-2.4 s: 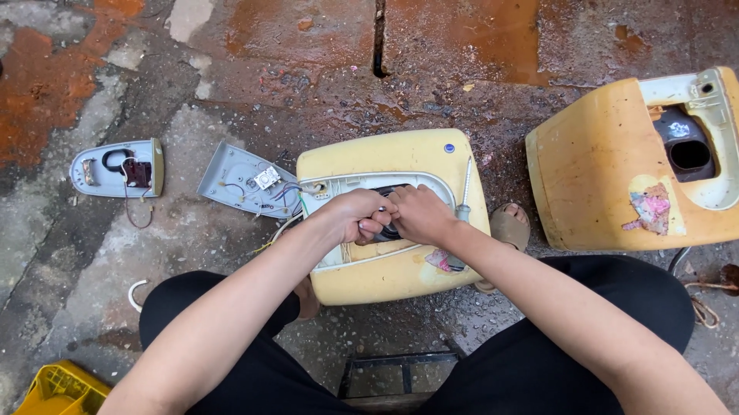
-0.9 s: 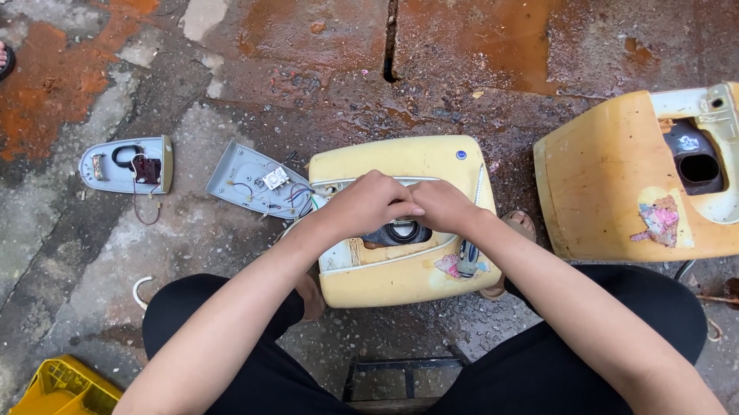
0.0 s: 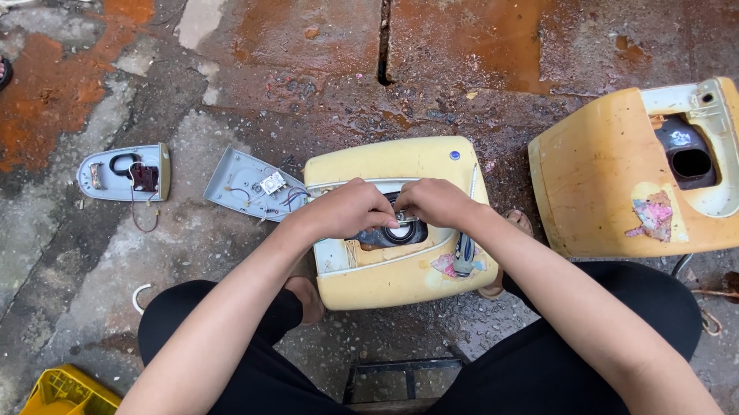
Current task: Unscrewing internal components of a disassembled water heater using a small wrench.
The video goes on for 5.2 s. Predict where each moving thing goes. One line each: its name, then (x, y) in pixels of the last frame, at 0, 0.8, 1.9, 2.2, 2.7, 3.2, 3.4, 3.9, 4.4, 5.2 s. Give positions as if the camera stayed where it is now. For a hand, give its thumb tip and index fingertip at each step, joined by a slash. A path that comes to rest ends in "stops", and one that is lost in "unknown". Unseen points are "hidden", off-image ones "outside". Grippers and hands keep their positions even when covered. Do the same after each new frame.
left hand: (390, 223)/(395, 223) (402, 217)/(403, 218) (397, 214)/(396, 210) (398, 216)/(397, 214) (389, 224)/(391, 221) (389, 225)/(391, 222) (388, 224)/(391, 223) (391, 226)/(394, 224) (408, 197)/(392, 207) (397, 209)/(398, 228)
right hand: (410, 213)/(404, 212) (400, 219)/(414, 215) (410, 208)/(407, 211) (410, 208)/(407, 213) (407, 210)/(402, 215) (406, 214)/(403, 218) (405, 216)/(403, 219) (399, 219)/(407, 215) (400, 218)/(417, 221) (401, 220)/(416, 224)

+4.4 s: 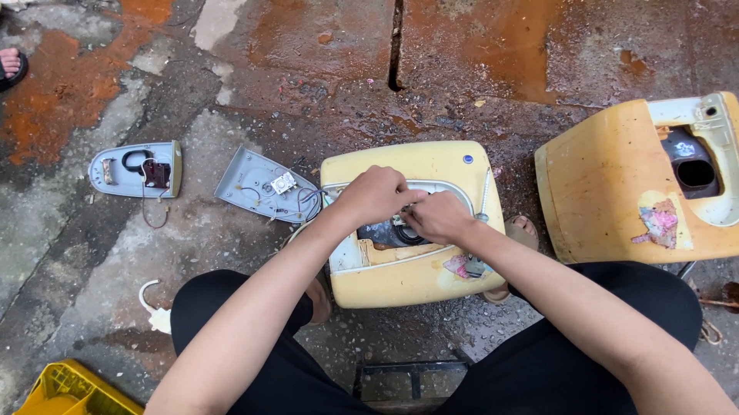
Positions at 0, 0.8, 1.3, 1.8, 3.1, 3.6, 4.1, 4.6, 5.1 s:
small metal socket wrench: (405, 210) (406, 201) (407, 195) (408, 193) hidden hidden hidden hidden hidden
left hand: (419, 195)/(402, 205) (406, 207)/(407, 226) (407, 198)/(386, 207) (410, 201)/(386, 216) (413, 210)/(401, 217) (419, 213)/(401, 218) (412, 211)/(393, 216) (412, 184)/(391, 190) (411, 201)/(393, 208)
right hand: (407, 217)/(423, 221) (407, 219)/(421, 224) (426, 200)/(420, 199) (431, 198)/(420, 197) (413, 215)/(412, 210) (414, 217)/(417, 217) (404, 215)/(407, 218) (414, 208)/(412, 205) (424, 202)/(416, 207)

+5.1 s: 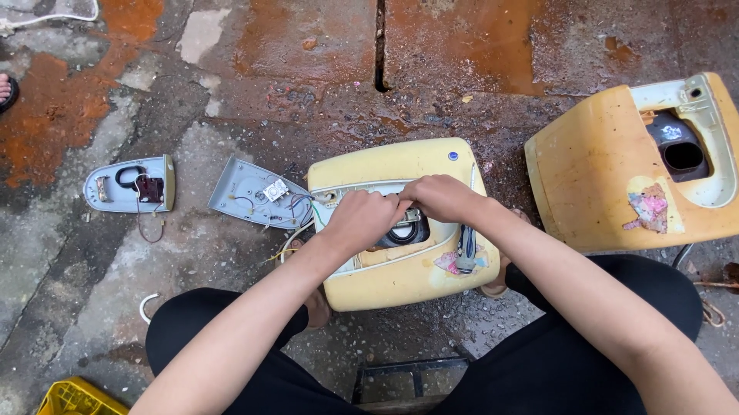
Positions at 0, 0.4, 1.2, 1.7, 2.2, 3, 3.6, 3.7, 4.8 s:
right hand: (416, 202)/(408, 208) (415, 203)/(408, 210) (415, 204)/(414, 213) (409, 211)/(414, 218) (404, 220)/(411, 226) (403, 215)/(409, 219) (398, 217)/(407, 214) (396, 218)/(407, 216) (415, 208)/(413, 210)

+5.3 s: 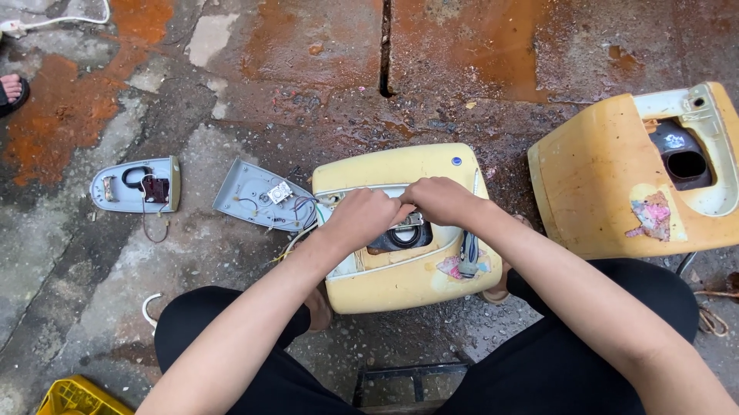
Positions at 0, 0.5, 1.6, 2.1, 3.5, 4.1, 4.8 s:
small metal socket wrench: hidden hidden (409, 218) hidden (401, 201) (401, 207) (400, 213)
left hand: (403, 204)/(383, 218) (406, 207)/(390, 216) (416, 220)/(391, 224) (393, 209)/(391, 214) stops
right hand: (423, 207)/(411, 211) (417, 215)/(417, 217) (415, 219)/(422, 219) (400, 224)/(418, 222) (424, 214)/(413, 213) (406, 221)/(411, 216) (409, 224)/(413, 220)

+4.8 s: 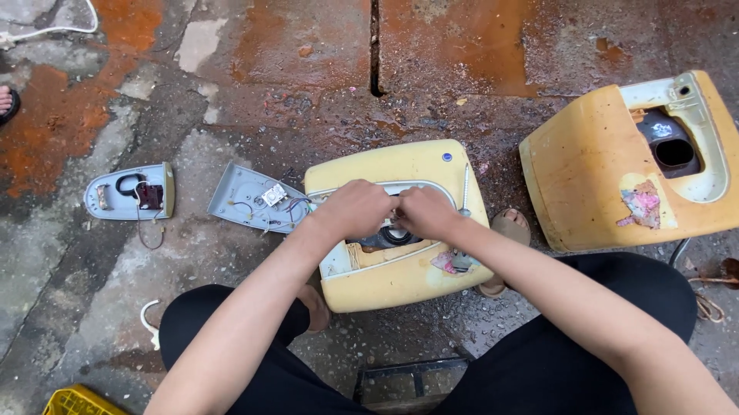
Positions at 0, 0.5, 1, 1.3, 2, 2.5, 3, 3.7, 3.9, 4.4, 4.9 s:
small metal socket wrench: (394, 211) (392, 187) (396, 168) (408, 168) (402, 170) (411, 189) (415, 188) (410, 179) (406, 180) (405, 183) (400, 198)
left hand: (387, 210)/(379, 213) (376, 197)/(368, 209) (403, 191)/(397, 178) (395, 226)/(392, 211) (396, 207)/(397, 207) (393, 209)/(392, 210) (389, 227)/(392, 204) (384, 228)/(387, 207) (390, 211)/(387, 210) (385, 211)/(383, 216) (393, 212)/(399, 200)
right hand: (403, 221)/(407, 217) (424, 203)/(414, 195) (417, 179)/(410, 180) (420, 174)/(416, 176) (416, 177)/(415, 181) (414, 204)/(413, 206) (421, 199)/(419, 200) (409, 189)/(411, 189) (407, 191)/(409, 192) (403, 193)/(404, 193) (403, 211)/(402, 213)

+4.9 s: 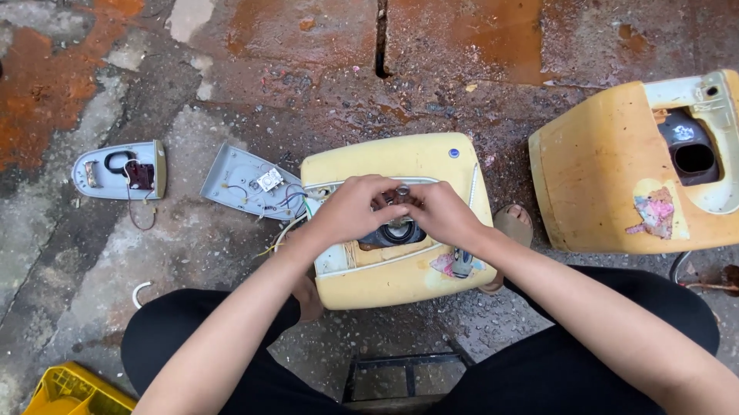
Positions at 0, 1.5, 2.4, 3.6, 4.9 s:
small metal socket wrench: (402, 197) (372, 242) (379, 240) (373, 238) (392, 184)
left hand: (394, 213)/(401, 199) (355, 248)/(353, 254) (351, 254)/(360, 250) (347, 257)/(360, 247) (388, 205)/(382, 209)
right hand: (404, 211)/(404, 212) (422, 155)/(414, 154) (428, 158)/(419, 156) (414, 226)/(410, 214) (404, 227)/(408, 216)

